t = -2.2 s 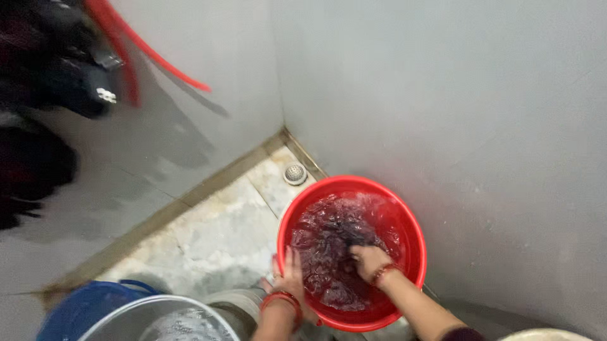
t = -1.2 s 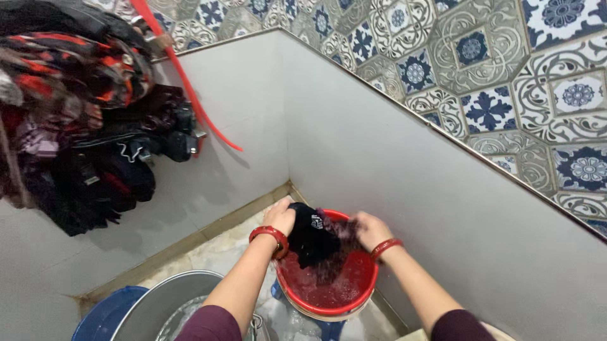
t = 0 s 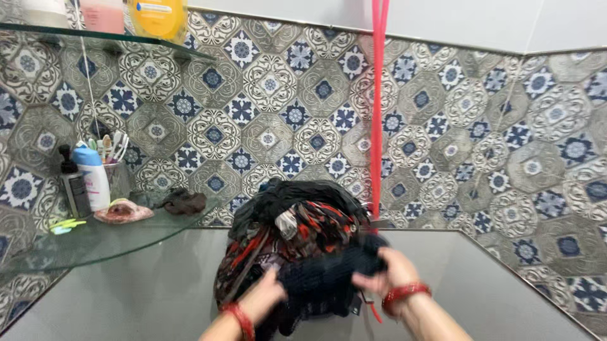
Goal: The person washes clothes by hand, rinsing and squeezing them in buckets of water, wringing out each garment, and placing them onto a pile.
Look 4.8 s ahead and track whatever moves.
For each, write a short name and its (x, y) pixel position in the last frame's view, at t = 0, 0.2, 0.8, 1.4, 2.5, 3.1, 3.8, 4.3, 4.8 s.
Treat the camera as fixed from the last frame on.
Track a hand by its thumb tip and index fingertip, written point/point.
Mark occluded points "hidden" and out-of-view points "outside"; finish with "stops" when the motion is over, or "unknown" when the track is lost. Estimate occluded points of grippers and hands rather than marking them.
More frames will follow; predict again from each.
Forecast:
black garment: (327, 275) (315, 190) (282, 192) hidden (306, 197) stops
maroon patterned garment: hidden hidden hidden outside outside outside (346, 150) (295, 194) (307, 196)
left hand: (283, 291)/(279, 275) (276, 199)/(272, 188) (287, 218)/(280, 189) outside outside outside (278, 149)/(282, 133) (290, 211)/(277, 178) (294, 203)/(285, 167)
right hand: (380, 244)/(368, 240) (372, 181)/(361, 174) (318, 227)/(316, 199) outside outside outside (392, 148)/(394, 134) (313, 240)/(315, 200) (337, 249)/(327, 218)

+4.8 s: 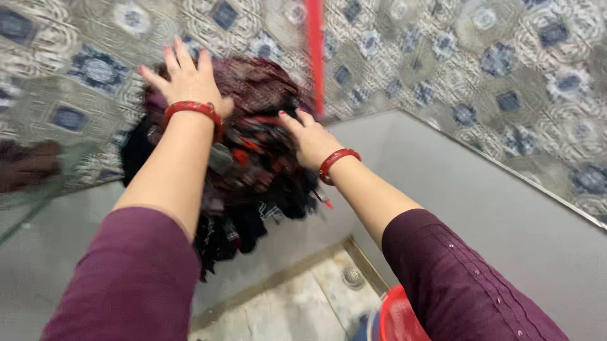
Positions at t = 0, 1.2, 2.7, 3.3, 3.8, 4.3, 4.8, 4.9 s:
grey-brown cloth: hidden outside outside outside outside outside (398, 316) (420, 310)
left hand: (232, 102)/(200, 45) outside outside outside outside outside (400, 323)/(401, 301) (420, 315)/(417, 289)
right hand: (303, 150)/(283, 112) outside outside outside outside outside (403, 332)/(403, 293) (434, 325)/(430, 296)

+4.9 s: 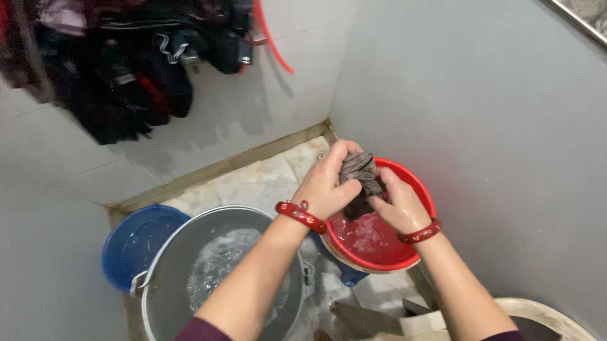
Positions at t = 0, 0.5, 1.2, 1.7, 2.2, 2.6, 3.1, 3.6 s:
grey-brown cloth: (359, 180) (378, 193) (378, 236) (378, 222) (362, 253) (353, 193) (159, 96) hidden
left hand: (353, 181)/(356, 154) (344, 233)/(339, 195) (344, 269)/(336, 210) (343, 272)/(335, 212) (343, 271)/(334, 219) (336, 241)/(318, 184) (150, 138)/(131, 98) unknown
right hand: (375, 197)/(378, 168) (388, 188)/(405, 168) (396, 212)/(386, 205) (367, 266)/(362, 235) (389, 266)/(383, 247) (368, 203)/(359, 181) (178, 79)/(123, 6) unknown

